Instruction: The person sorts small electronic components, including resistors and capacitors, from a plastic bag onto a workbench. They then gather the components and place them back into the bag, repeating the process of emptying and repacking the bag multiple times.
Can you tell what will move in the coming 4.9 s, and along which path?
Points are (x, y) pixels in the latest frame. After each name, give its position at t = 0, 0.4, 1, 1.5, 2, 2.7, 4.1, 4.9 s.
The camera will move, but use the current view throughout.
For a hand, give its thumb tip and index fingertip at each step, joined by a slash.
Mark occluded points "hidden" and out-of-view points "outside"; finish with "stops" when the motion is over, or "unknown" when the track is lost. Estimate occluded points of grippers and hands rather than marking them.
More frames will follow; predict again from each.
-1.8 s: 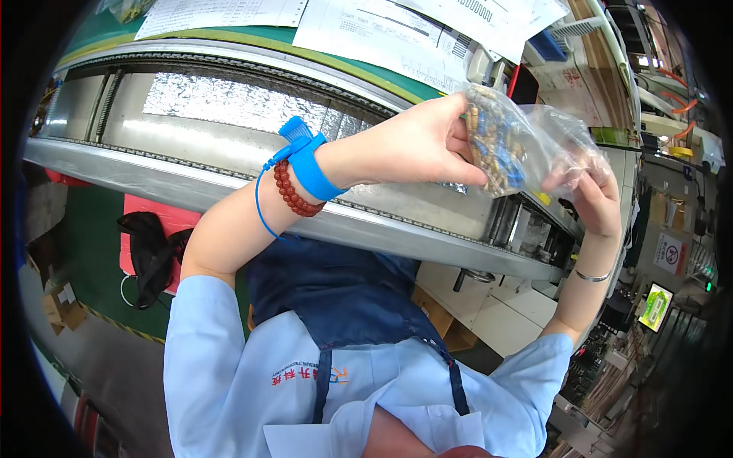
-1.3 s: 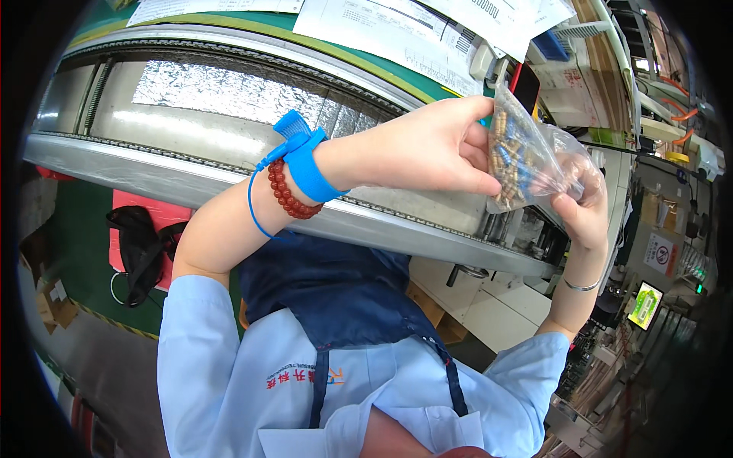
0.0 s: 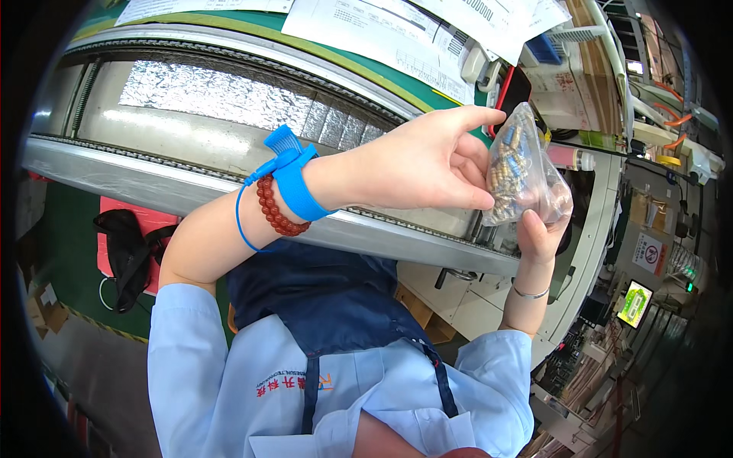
clear plastic bag: (525, 169) (524, 170) (527, 172) (522, 169) (521, 170) (513, 160) outside outside
pile of blue and tan resistors: (511, 172) (511, 175) (512, 168) (511, 167) (511, 169) (500, 161) (374, 30) (378, 42)
left hand: (485, 208)/(506, 123) (488, 206)/(505, 123) (493, 199)/(515, 126) (488, 175)/(507, 123) (491, 169)/(501, 127) (493, 155)/(504, 148) outside (311, 50)/(340, 26)
right hand: (524, 215)/(542, 215) (521, 234)/(542, 185) (515, 212)/(538, 208) (516, 209)/(540, 173) (515, 205)/(538, 179) (505, 193)/(530, 170) (416, 55)/(416, 38) (437, 84)/(431, 68)

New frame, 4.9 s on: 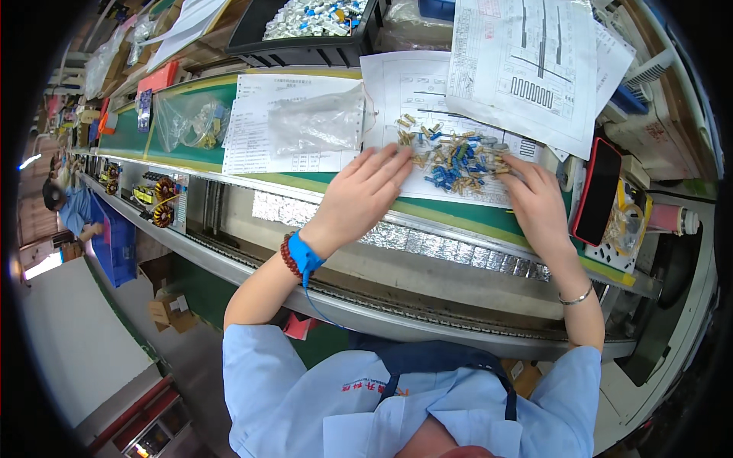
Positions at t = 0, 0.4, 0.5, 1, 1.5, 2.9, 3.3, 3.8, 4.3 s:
clear plastic bag: (317, 124) (317, 124) (317, 124) (317, 124) (317, 124) (309, 224) (441, 252) (435, 247) (434, 246)
left hand: (393, 188)/(410, 162) (398, 172)/(409, 151) (396, 171)/(406, 148) (404, 195)/(417, 170) (415, 203)/(435, 178) (270, 202)/(272, 191) (453, 289)/(470, 283) (444, 276)/(461, 273) (439, 275)/(456, 271)
right hand: (516, 194)/(507, 178) (489, 194)/(475, 177) (491, 198)/(479, 181) (527, 207)/(517, 185) (528, 212)/(519, 191) (519, 233)/(511, 211) (506, 236)/(498, 212) (535, 224)/(527, 193) (504, 222)/(498, 194)

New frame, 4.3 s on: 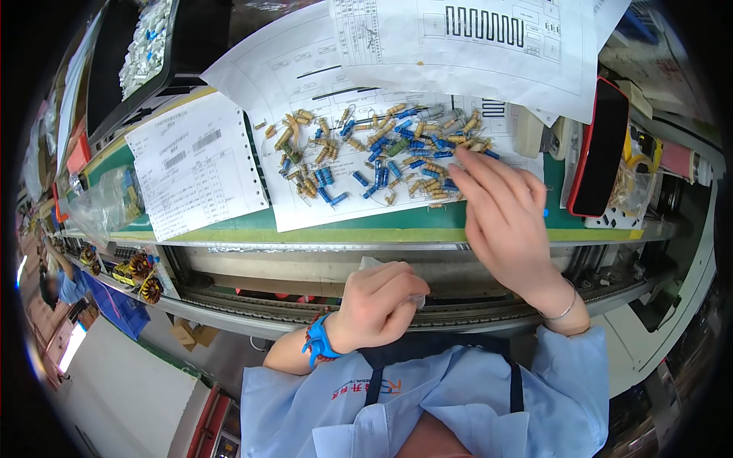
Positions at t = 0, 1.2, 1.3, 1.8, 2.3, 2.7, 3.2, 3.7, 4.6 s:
right hand: (474, 213)/(458, 183) (495, 212)/(482, 193) (496, 211)/(486, 190) (494, 200)/(487, 183) (467, 182)/(454, 158) (468, 183)/(452, 162) (475, 217)/(466, 208) (442, 229)/(437, 221) (446, 252)/(422, 185)

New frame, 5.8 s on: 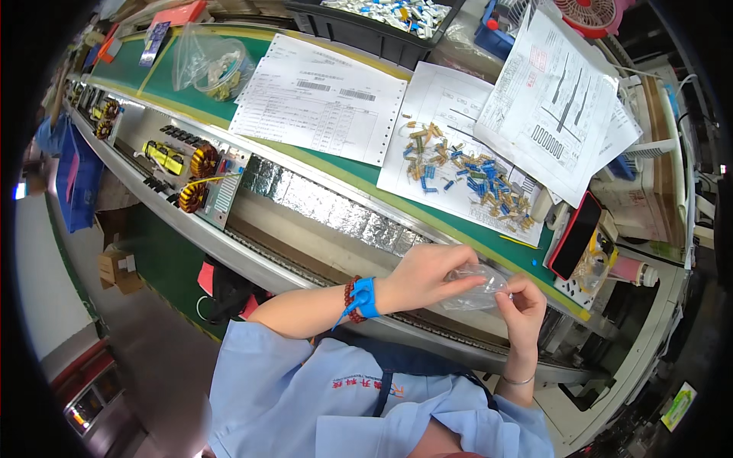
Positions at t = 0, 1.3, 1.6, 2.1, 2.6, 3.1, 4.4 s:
clear plastic bag: (473, 287) (468, 322) (473, 333) (444, 324) (405, 292) (408, 293) (422, 299)
single tan resistor: hidden (410, 123) (385, 124) (341, 129) stops
left hand: (476, 282)/(472, 268) (406, 142)/(408, 143) (361, 127)/(358, 125) (452, 340)/(487, 309) (442, 321)/(467, 281) (435, 317)/(445, 290) (438, 320)/(451, 290)
right hand: (493, 298)/(499, 296) (498, 329)/(497, 326) (499, 340)/(498, 338) (463, 341)/(477, 306) (451, 331)/(456, 299) (452, 190)/(470, 152) (521, 245)/(540, 219)

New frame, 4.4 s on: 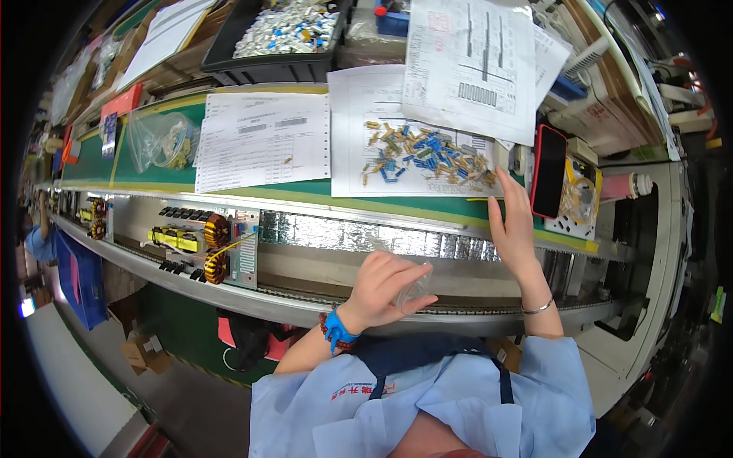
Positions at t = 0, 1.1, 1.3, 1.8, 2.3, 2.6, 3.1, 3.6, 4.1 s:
clear plastic bag: (409, 283) (411, 302) (401, 318) (370, 355) (365, 333) (394, 278) (375, 314) (380, 319) (405, 322)
pile of blue and tan resistors: (429, 156) (418, 152) (421, 154) (409, 151) (386, 137) (387, 135) (410, 154) (414, 153) (422, 153)
small blue capacitor: hidden hidden hidden hidden hidden hidden hidden (430, 128) (505, 158)
left hand: (432, 297)/(430, 267) (431, 322)/(430, 294) (422, 333)/(418, 308) (400, 361)/(376, 347) (388, 342)/(358, 306) (409, 291)/(380, 235) (404, 312)/(373, 290) (405, 321)/(377, 301) (426, 325)/(407, 304)
right hand: (492, 201)/(500, 170) (462, 198)/(482, 170) (455, 194)/(476, 165) (430, 176)/(468, 131) (390, 153)/(407, 118) (390, 145)/(400, 120) (444, 144)/(446, 135) (436, 131)/(432, 127) (516, 159)/(499, 143)

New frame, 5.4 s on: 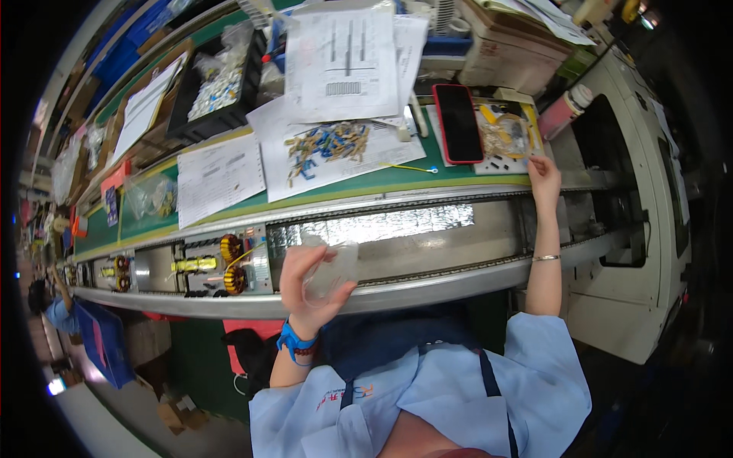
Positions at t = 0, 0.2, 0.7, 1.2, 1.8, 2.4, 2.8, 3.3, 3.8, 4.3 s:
clear plastic bag: (331, 270) (335, 272) (354, 260) (341, 271) (329, 248) (333, 253) (327, 248) (320, 249) (314, 251) (304, 258)
black bin of white and blue components: (218, 84) (218, 84) (218, 84) (218, 84) (228, 88) (183, 87) (175, 139) stops
left hand: (357, 281)/(321, 247) (365, 282)/(331, 246) (397, 283)/(377, 251) (354, 290)/(335, 280) (335, 284)/(326, 264) (344, 286)/(325, 265) (339, 286)/(324, 266) (330, 283)/(315, 264) (324, 283)/(310, 265) (314, 283)/(302, 264)
right hand: (529, 160)/(532, 156) (534, 164)/(540, 157) (379, 262)/(362, 222) (316, 155)/(304, 140) (249, 73)/(244, 76) (189, 117)/(201, 108) (204, 150)/(210, 145) (216, 120)/(212, 124) (215, 160)/(212, 153) (205, 132)/(205, 127)

